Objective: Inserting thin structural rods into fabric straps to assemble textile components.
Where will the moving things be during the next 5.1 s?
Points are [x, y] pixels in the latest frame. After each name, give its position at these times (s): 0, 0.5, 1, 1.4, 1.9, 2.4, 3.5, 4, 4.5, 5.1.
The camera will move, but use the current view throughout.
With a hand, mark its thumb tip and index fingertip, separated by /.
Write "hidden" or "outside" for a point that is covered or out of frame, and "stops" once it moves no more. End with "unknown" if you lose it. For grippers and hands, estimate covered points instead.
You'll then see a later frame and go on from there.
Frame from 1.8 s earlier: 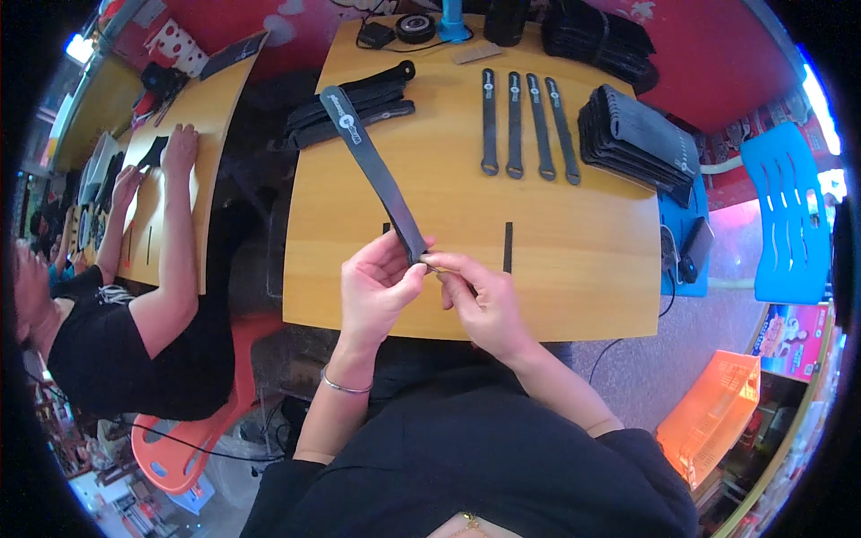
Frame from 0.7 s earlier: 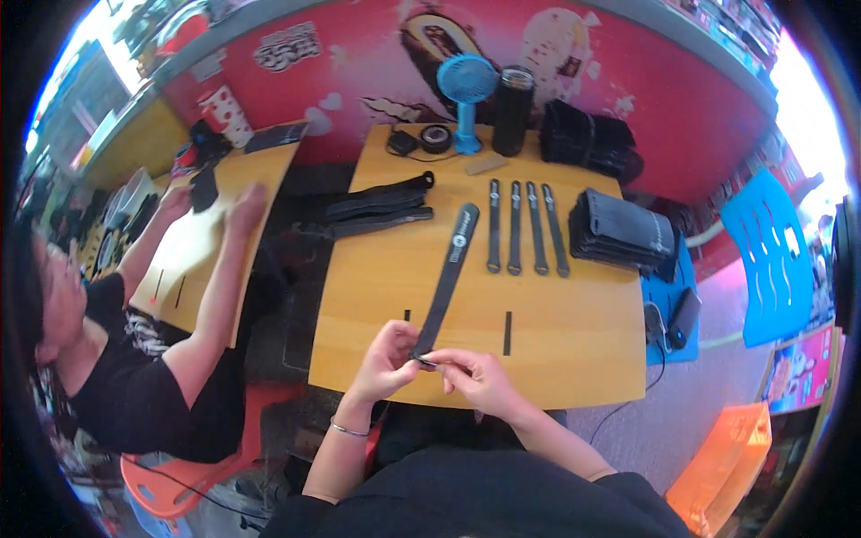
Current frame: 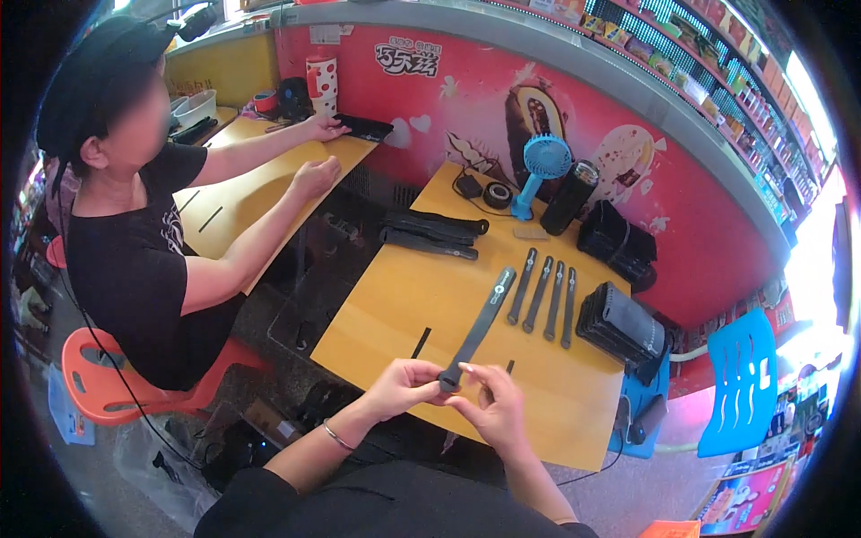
bunch of dark straps with white logo: [480, 327] [448, 322] [409, 328] [476, 370] [488, 356] [466, 360] [495, 353] [481, 354] [464, 377] [402, 331]
single dark strap with white logo: hidden hidden hidden hidden hidden hidden hidden hidden [514, 341] [559, 224]
small bundle of black fabric straps: [430, 246] [430, 246] [419, 241] [405, 286] [411, 283] stops
left hand: [447, 379]/[456, 374] [417, 383]/[428, 377] [375, 398]/[387, 389] [419, 433]/[434, 422] [457, 415]/[467, 411] [457, 424]/[465, 422] [460, 403]/[471, 372] [465, 396]/[485, 376] [438, 396]/[459, 396] [359, 352]/[389, 373]
right hand: [462, 389]/[467, 365] [486, 287]/[486, 280] [433, 255]/[434, 240] [453, 280]/[462, 254] [451, 430]/[464, 406] [490, 404]/[488, 402] [470, 406]/[464, 389] [467, 397]/[460, 384] [540, 329]/[539, 325] [596, 221]/[597, 214]

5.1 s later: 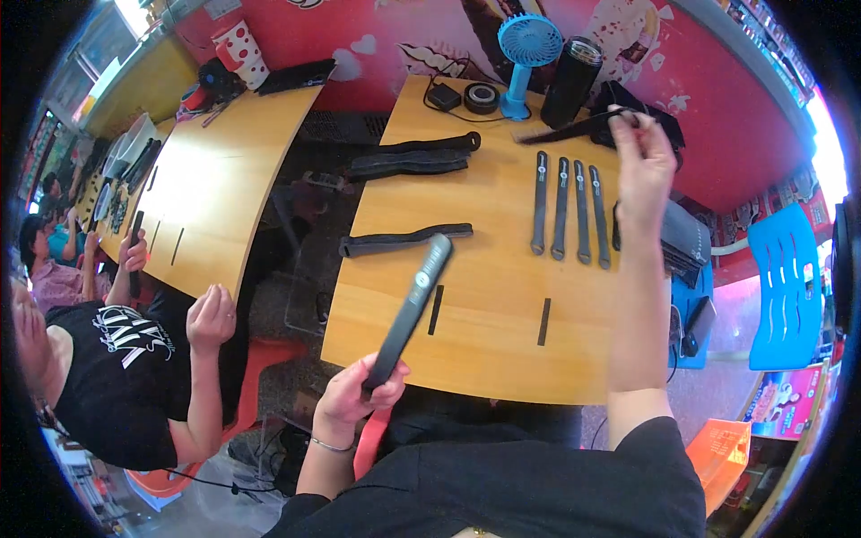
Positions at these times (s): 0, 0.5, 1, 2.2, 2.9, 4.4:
bunch of dark straps with white logo: [408, 315] [421, 297] [420, 298] [399, 294] [418, 301] [493, 257]
single dark strap with white logo: [576, 129] [514, 205] [517, 196] [516, 203] stops
left hand: [366, 359]/[408, 367] [396, 346]/[430, 348] [408, 357]/[442, 345] [445, 352]/[460, 316] [462, 340]/[470, 312] [487, 350]/[475, 334]
right hand: [623, 118]/[622, 108] [515, 248]/[516, 235] [513, 246]/[522, 228] [534, 366]/[523, 335] [497, 373]/[496, 347] [501, 353]/[491, 344]

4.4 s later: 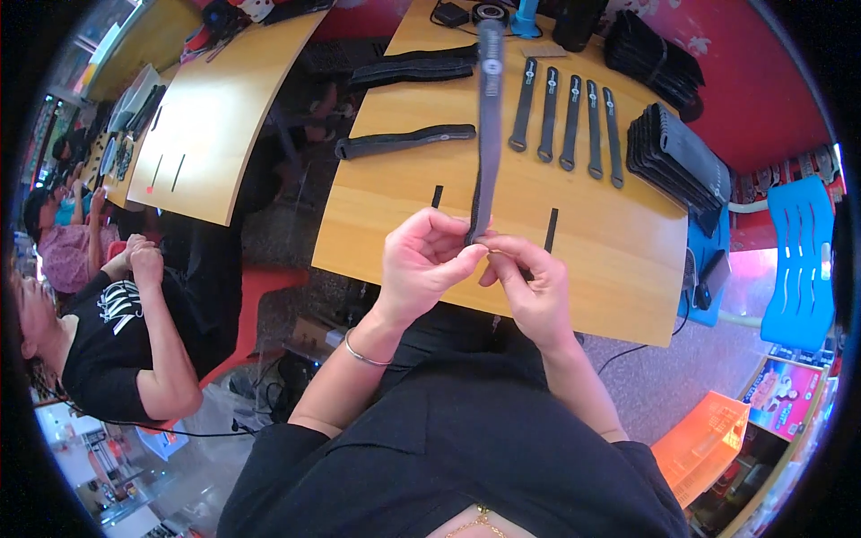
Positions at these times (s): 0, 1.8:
bunch of dark straps with white logo: [488, 141] [469, 198]
left hand: [481, 246]/[467, 227] [453, 273]/[441, 275]
right hand: [497, 252]/[486, 239] [581, 219]/[582, 208]

